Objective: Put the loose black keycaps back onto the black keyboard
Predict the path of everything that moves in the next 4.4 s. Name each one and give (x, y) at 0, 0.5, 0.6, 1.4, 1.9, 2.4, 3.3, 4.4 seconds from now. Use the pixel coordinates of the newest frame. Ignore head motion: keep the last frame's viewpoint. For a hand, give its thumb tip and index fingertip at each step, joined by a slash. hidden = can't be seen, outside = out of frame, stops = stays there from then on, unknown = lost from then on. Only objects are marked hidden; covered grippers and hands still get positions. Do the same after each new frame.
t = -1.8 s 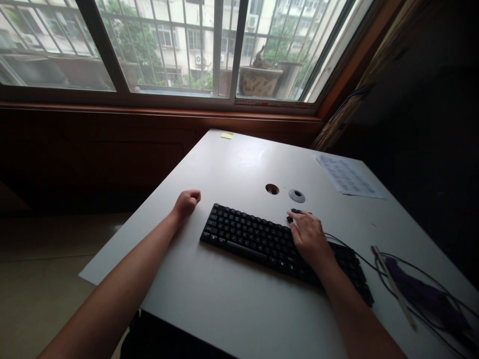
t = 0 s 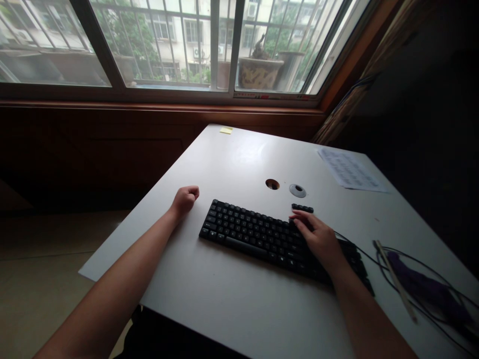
right hand: (297, 221)/(293, 212) (295, 223)/(290, 218) (295, 223)/(290, 220) (295, 226)/(293, 224) (296, 224)/(294, 227) (294, 225)/(292, 223) (297, 224)/(293, 214) (296, 223)/(295, 211)

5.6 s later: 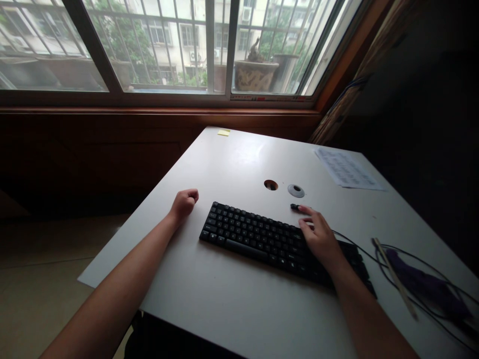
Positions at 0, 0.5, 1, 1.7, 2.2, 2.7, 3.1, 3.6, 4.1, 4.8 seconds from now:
black keycap: (293, 206) (292, 207) (293, 214) (292, 218) (303, 219) (300, 227) (300, 228) (300, 226) (299, 226) hidden
left hand: (191, 205)/(193, 204) (192, 205)/(193, 204) (192, 204)/(193, 204) (192, 204)/(193, 204) (192, 205)/(193, 204) (192, 205)/(192, 204) (192, 205)/(192, 204) (191, 205)/(192, 204) (192, 203)/(193, 204) (212, 205)/(216, 203)
right hand: (301, 220)/(299, 207) (292, 219)/(292, 203) (295, 219)/(292, 209) (294, 221)/(288, 219) (305, 221)/(301, 218) (301, 229)/(300, 226) (302, 230)/(300, 227) (304, 227)/(300, 229) (302, 226)/(299, 229) (300, 226)/(298, 229)

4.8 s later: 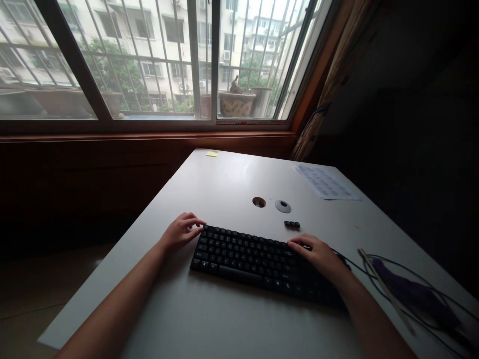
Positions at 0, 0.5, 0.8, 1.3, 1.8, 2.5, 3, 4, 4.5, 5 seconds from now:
right hand: (290, 244)/(288, 247) (293, 242)/(287, 242) (294, 242)/(287, 239) (292, 243)/(287, 239) (292, 242)/(286, 239) (293, 241)/(287, 239) (291, 242)/(286, 239) (287, 265)/(286, 244) (280, 266)/(282, 244) (283, 259)/(280, 239)

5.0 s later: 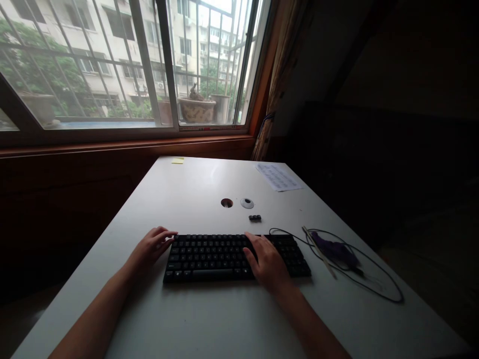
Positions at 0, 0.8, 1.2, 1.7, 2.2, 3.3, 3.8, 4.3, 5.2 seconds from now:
black keycap: (251, 217) (250, 217) (262, 236) (262, 236) (261, 234) hidden hidden hidden hidden
right hand: (248, 250)/(244, 233) (253, 219)/(250, 217) (266, 237)/(262, 238) (265, 236)/(261, 237) (262, 237)/(258, 238) (262, 235)/(258, 230) (263, 233)/(258, 227) stops

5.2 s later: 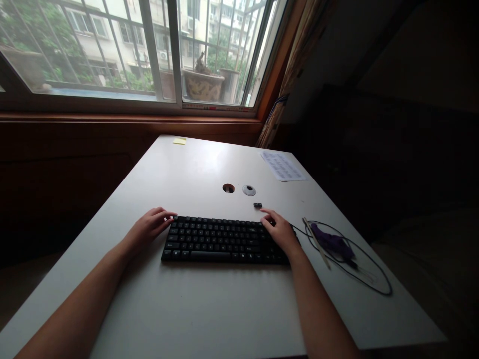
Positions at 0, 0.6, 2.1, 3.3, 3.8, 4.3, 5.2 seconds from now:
black keycap: (256, 204) (256, 205) (267, 222) (266, 223) (265, 222) (267, 223) hidden
right hand: (265, 220)/(261, 212) (259, 206)/(256, 203) (271, 226)/(268, 228) (271, 224)/(266, 225) (273, 226)/(269, 229) (269, 224)/(266, 223) (267, 223)/(264, 216)

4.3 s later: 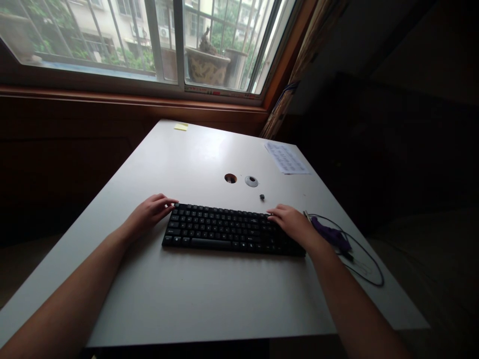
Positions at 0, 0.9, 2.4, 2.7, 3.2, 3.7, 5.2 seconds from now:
black keycap: (262, 196) (262, 196) (262, 196) (262, 196) (265, 200) (274, 215) (274, 214)
right hand: (270, 215)/(266, 214) (268, 214)/(265, 207) (271, 212)/(269, 200) (272, 199)/(270, 194) (267, 202)/(264, 200) (276, 217)/(272, 216) (273, 216)/(272, 216)

